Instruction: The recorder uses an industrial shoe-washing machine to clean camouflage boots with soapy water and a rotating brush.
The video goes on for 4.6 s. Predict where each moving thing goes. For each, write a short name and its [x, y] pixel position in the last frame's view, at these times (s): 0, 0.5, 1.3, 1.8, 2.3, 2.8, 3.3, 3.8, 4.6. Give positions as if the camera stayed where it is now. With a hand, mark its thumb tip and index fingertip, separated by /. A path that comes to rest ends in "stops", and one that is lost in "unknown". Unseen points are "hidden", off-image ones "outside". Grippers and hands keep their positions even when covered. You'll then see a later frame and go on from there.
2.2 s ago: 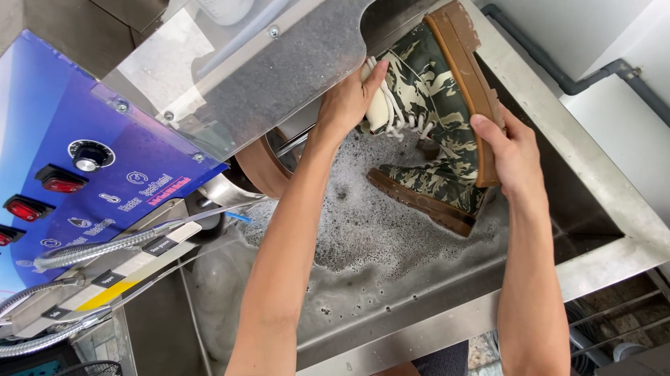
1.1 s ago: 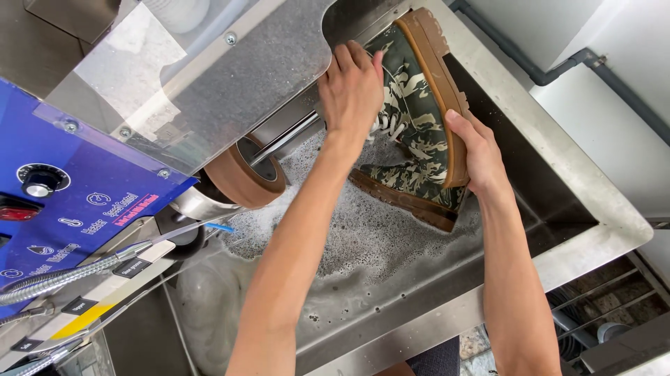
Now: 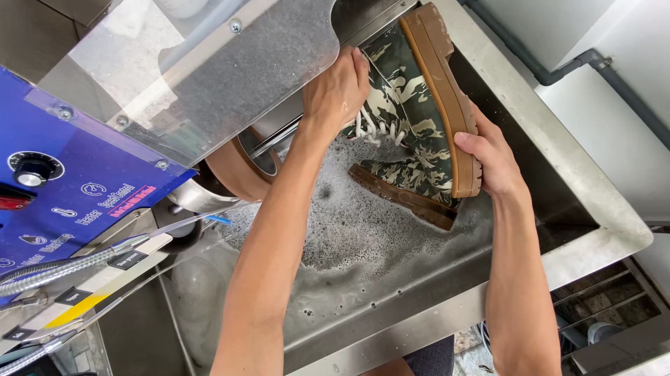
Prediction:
camouflage boot with brown sole: [417, 96] [415, 100] [419, 104] [423, 104] [425, 99] [426, 96] [421, 100] [433, 98] [433, 94]
left hand: [359, 52]/[354, 73] [360, 65]/[348, 70] [363, 45]/[356, 79] [360, 44]/[351, 57] [366, 42]/[359, 75] [371, 22]/[355, 52] [385, 32]/[373, 52] [412, 97]/[378, 46] [421, 91]/[383, 33]
right hand: [460, 139]/[453, 92] [453, 135]/[451, 95] [470, 144]/[458, 100] [487, 126]/[461, 119] [486, 124]/[459, 123] [480, 134]/[457, 111] [480, 140]/[457, 106] [484, 144]/[465, 95] [481, 136]/[467, 89]

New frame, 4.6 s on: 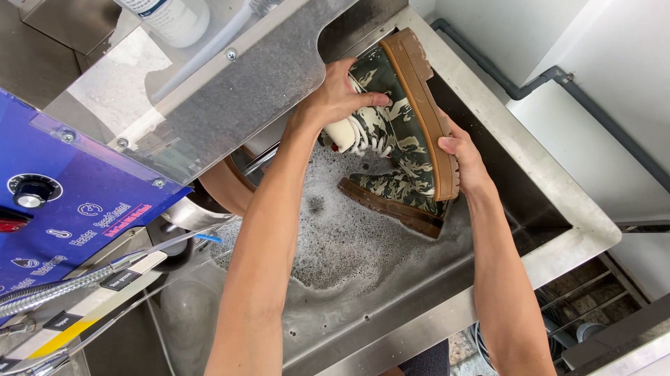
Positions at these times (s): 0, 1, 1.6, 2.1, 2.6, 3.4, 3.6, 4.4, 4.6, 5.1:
camouflage boot with brown sole: [398, 111] [394, 121] [393, 118] [393, 116] [393, 116] [385, 117] [385, 115] [395, 115] [408, 114] [433, 125]
left hand: [387, 108]/[351, 60] [407, 102]/[363, 87] [389, 110]/[367, 60] [383, 129]/[351, 68] [382, 124]/[346, 65] [362, 133]/[334, 75] [361, 133]/[334, 77] [377, 132]/[344, 73] [388, 103]/[350, 62] [394, 70]/[371, 44]
right hand: [442, 143]/[427, 105] [421, 157]/[417, 111] [418, 156]/[420, 107] [421, 154]/[425, 104] [422, 151]/[424, 101] [416, 144]/[420, 104] [418, 143]/[420, 104] [426, 140]/[426, 103] [442, 135]/[438, 106] [462, 145]/[470, 108]

